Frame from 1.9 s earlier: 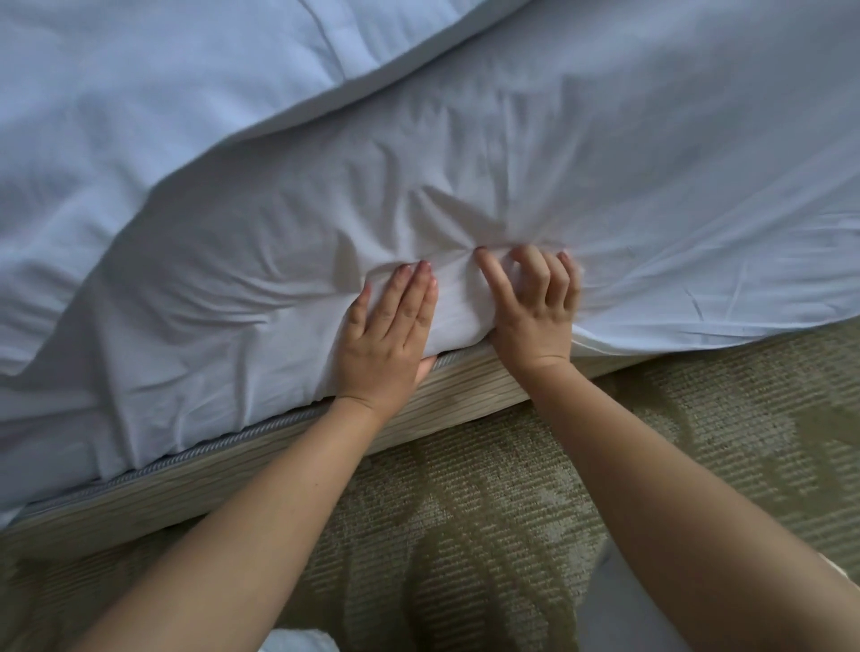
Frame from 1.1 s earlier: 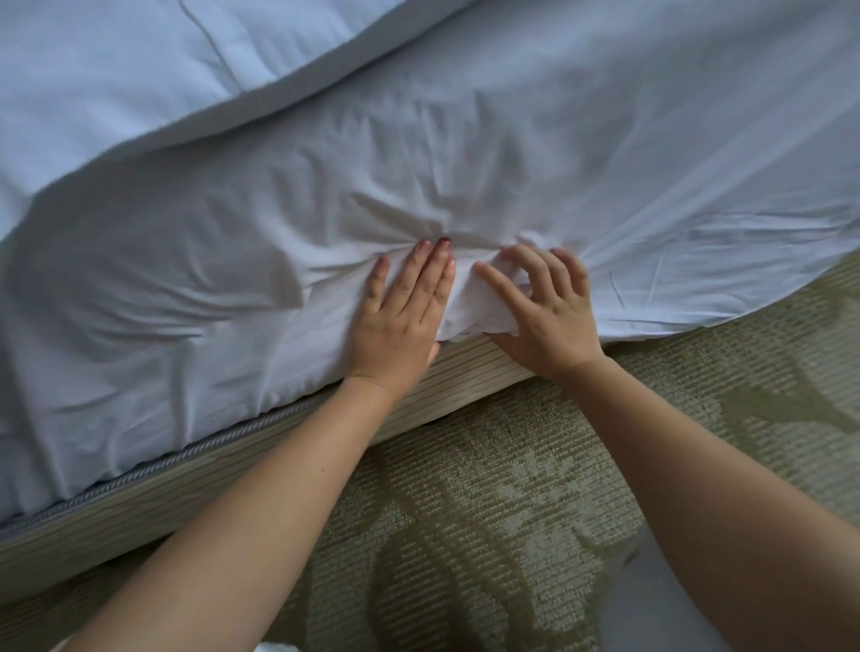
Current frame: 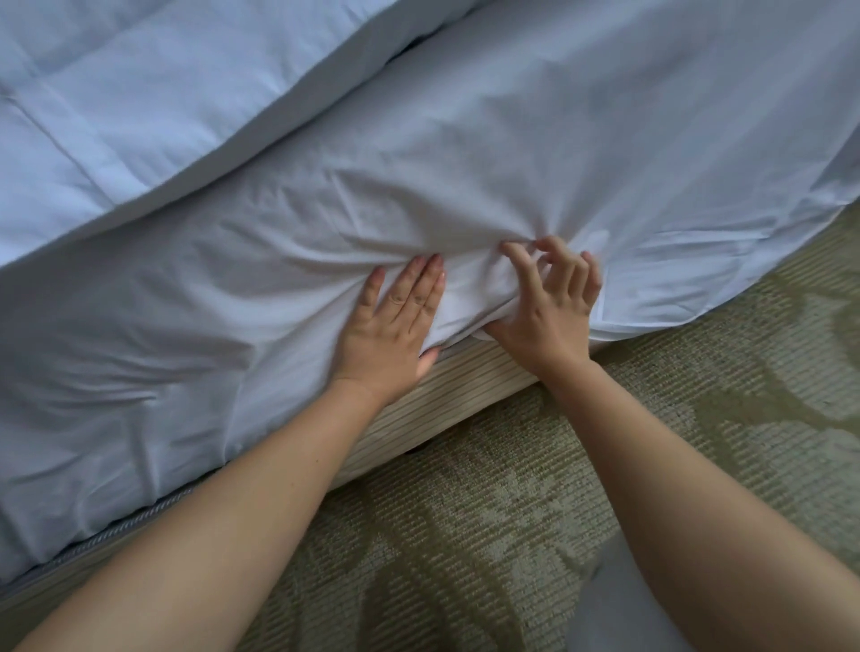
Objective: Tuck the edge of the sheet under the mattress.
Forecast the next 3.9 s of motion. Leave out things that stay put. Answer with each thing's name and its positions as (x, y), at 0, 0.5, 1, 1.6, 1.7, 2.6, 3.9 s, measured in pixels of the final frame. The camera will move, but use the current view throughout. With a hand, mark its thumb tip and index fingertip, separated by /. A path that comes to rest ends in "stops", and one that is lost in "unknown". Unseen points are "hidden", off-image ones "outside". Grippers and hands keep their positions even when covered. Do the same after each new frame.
white bed sheet: (430, 215) (430, 214) (436, 206) (540, 179) (527, 171) (597, 131) (600, 122)
left hand: (445, 343)/(447, 269) (449, 341)/(461, 263) (459, 337)/(470, 262) (519, 285)/(548, 224) (531, 282)/(565, 221) (616, 257)/(652, 223) (610, 252)/(642, 202)
right hand: (491, 318)/(507, 241) (507, 300)/(505, 228) (498, 314)/(531, 227) (592, 287)/(635, 249) (605, 276)/(644, 240) (718, 230)/(718, 228) (688, 208)/(696, 211)

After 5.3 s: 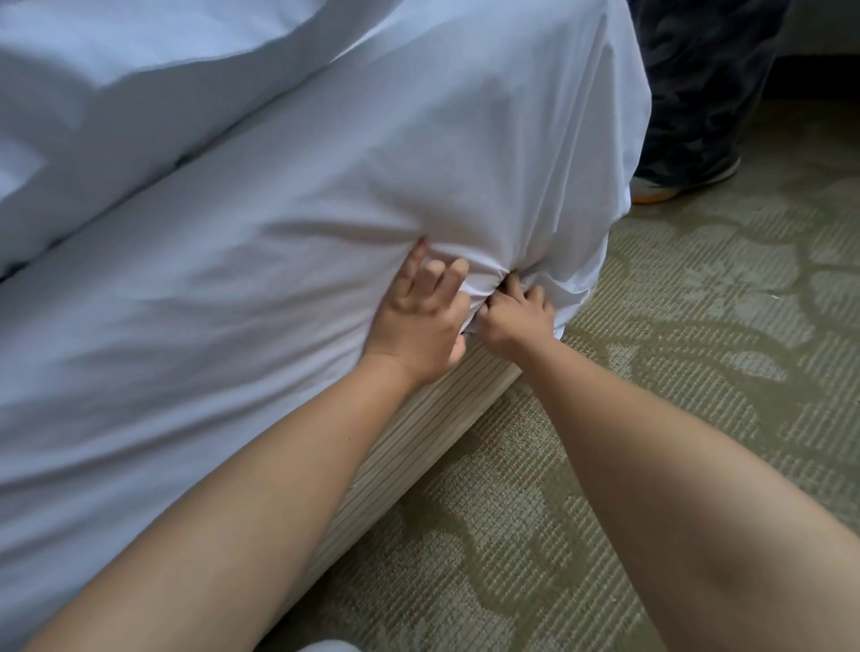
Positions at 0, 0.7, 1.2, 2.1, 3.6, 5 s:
white bed sheet: (363, 235) (358, 230) (362, 217) (383, 204) (394, 187) (557, 84)
left hand: (446, 325)/(442, 297) (476, 313)/(497, 256) (486, 311)/(505, 250) (499, 279)/(519, 205) (566, 219)/(598, 175) (511, 111)/(542, 46)
right hand: (480, 307)/(481, 281) (543, 291)/(534, 295) (520, 273)/(516, 257) (517, 278)/(505, 273) (609, 209)/(599, 209) (616, 175)/(590, 127)

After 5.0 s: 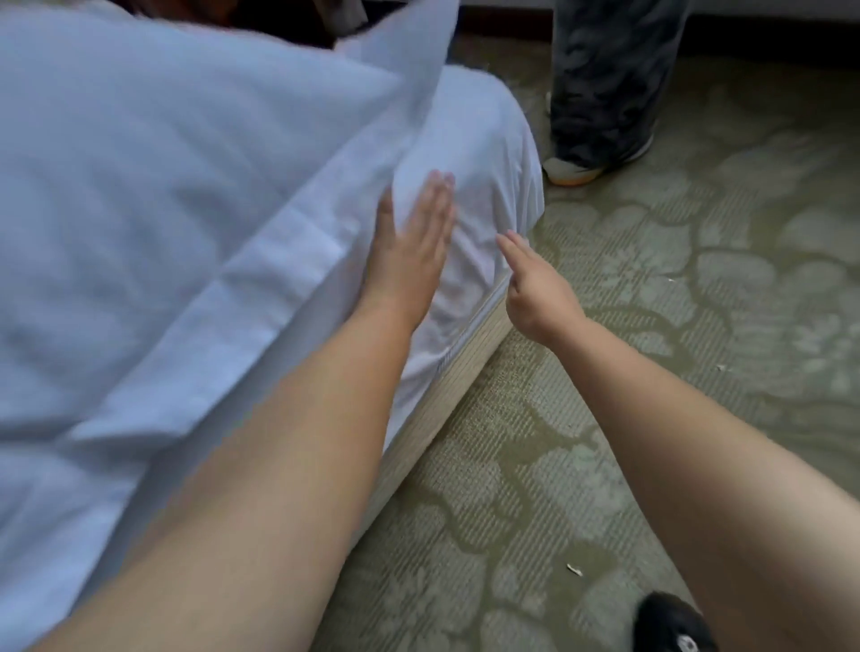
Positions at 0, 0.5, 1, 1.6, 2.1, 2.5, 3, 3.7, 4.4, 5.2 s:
white bed sheet: (470, 202) outside outside (327, 25) (323, 5) outside stops
left hand: (434, 252)/(453, 196) (438, 201)/(420, 181) (429, 88)/(396, 78) (450, 93)/(394, 66) (434, 75)/(396, 71) (376, 84)/(374, 85) (186, 55)/(206, 76) outside outside outside
right hand: (522, 277)/(501, 228) (513, 141)/(467, 90) (500, 85)/(490, 88) (496, 124)/(480, 144) (502, 108)/(481, 132) (462, 79)/(433, 75) (310, 65)/(304, 92) outside outside outside

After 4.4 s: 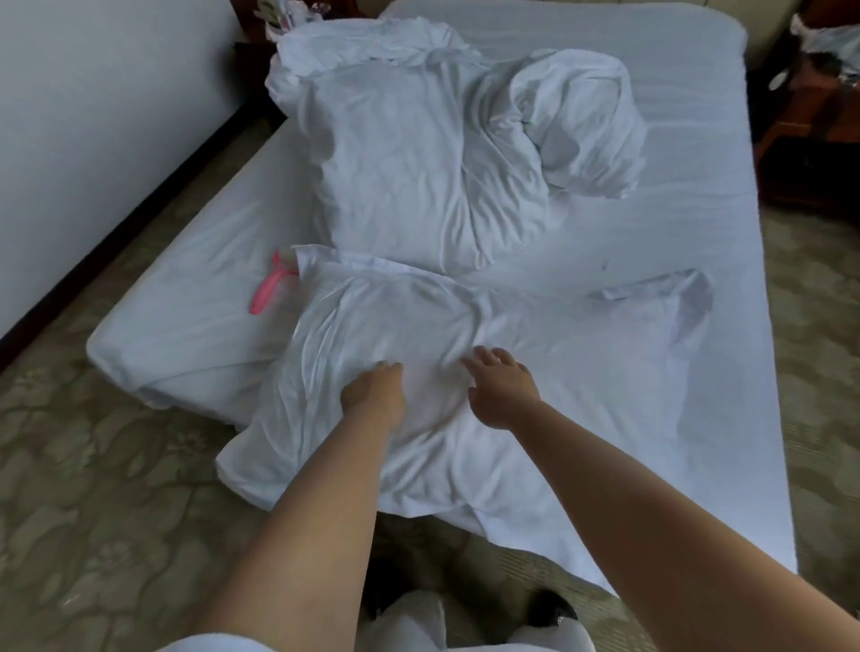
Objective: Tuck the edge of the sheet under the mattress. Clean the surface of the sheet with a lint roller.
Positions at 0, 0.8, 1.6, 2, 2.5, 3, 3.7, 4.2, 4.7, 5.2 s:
pink lint roller: (275, 273) (275, 273) (288, 269) (269, 283) (210, 269) (67, 232) outside outside (34, 28) outside
left hand: (391, 387)/(398, 361) (274, 339)/(287, 326) (263, 302)/(263, 294) (247, 318)/(246, 319) (173, 319)/(185, 310) (37, 233)/(58, 245) outside outside (6, 25)/(19, 31) outside
right hand: (478, 382)/(464, 350) (318, 308)/(315, 289) (280, 292)/(287, 290) (265, 292)/(265, 300) (206, 284)/(194, 282) (61, 232)/(62, 251) outside outside (3, 19)/(15, 26) outside

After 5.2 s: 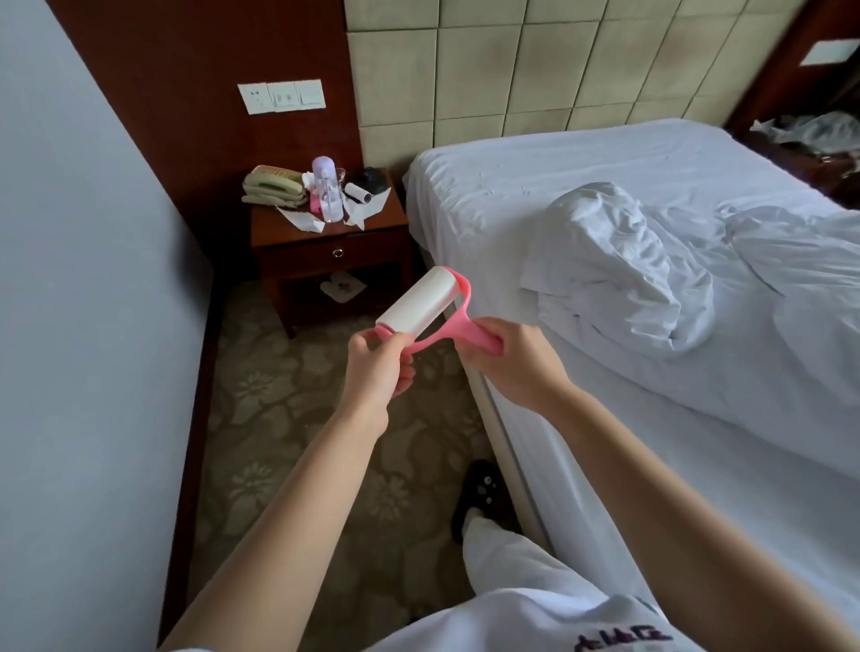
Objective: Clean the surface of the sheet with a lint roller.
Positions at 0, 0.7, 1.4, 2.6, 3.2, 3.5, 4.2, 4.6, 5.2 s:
pink lint roller: (435, 316) (474, 164) (476, 112) (512, 129) (511, 155) (509, 174) (502, 189) (498, 187) (488, 168)
left hand: (406, 338)/(395, 336) (454, 168)/(441, 170) (459, 120)/(457, 126) (494, 134)/(493, 135) (493, 159)/(494, 163) (489, 178)/(489, 183) (483, 193)/(486, 199) (480, 191)/(484, 194) (473, 168)/(473, 169)
right hand: (460, 338)/(455, 332) (490, 173)/(491, 179) (482, 116)/(485, 124) (517, 132)/(520, 139) (516, 157)/(517, 161) (514, 173)/(514, 177) (508, 186)/(508, 186) (502, 186)/(502, 185) (492, 169)/(494, 168)

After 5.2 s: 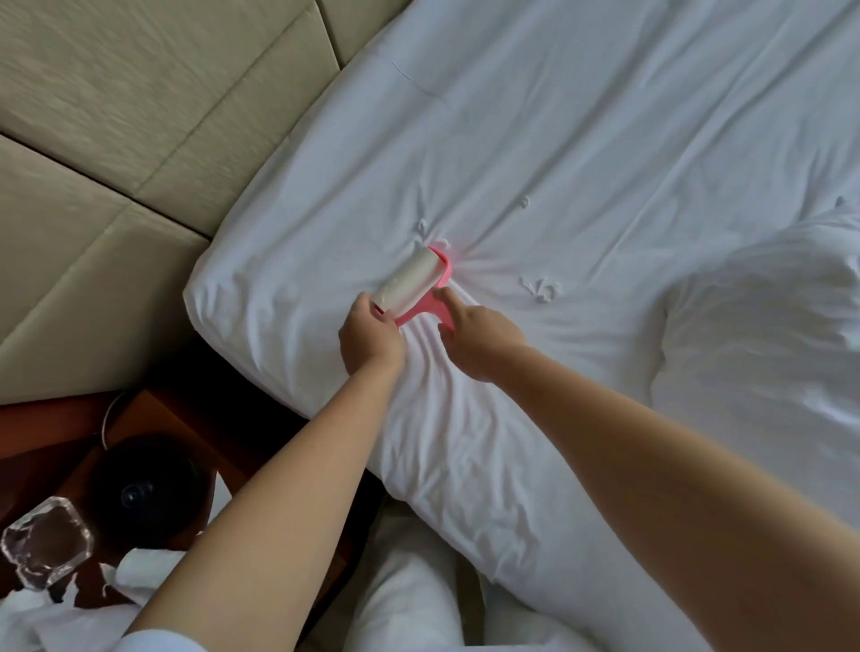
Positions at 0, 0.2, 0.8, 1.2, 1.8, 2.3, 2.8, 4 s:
pink lint roller: (419, 290) (398, 274) (392, 269) (476, 353) (388, 383) (296, 308) (242, 263) (546, 479)
left hand: (378, 312)/(373, 300) (361, 296)/(355, 293) (356, 290)/(356, 296) (431, 375)/(433, 378) (351, 422)/(340, 431) (286, 342)/(264, 350) (215, 310)/(223, 305) (513, 506)/(526, 523)
right hand: (445, 318)/(434, 283) (425, 304)/(418, 268) (418, 299)/(410, 266) (504, 387)/(490, 350) (414, 413)/(399, 376) (315, 329)/(311, 299) (272, 289)/(258, 254) (595, 518)/(558, 456)

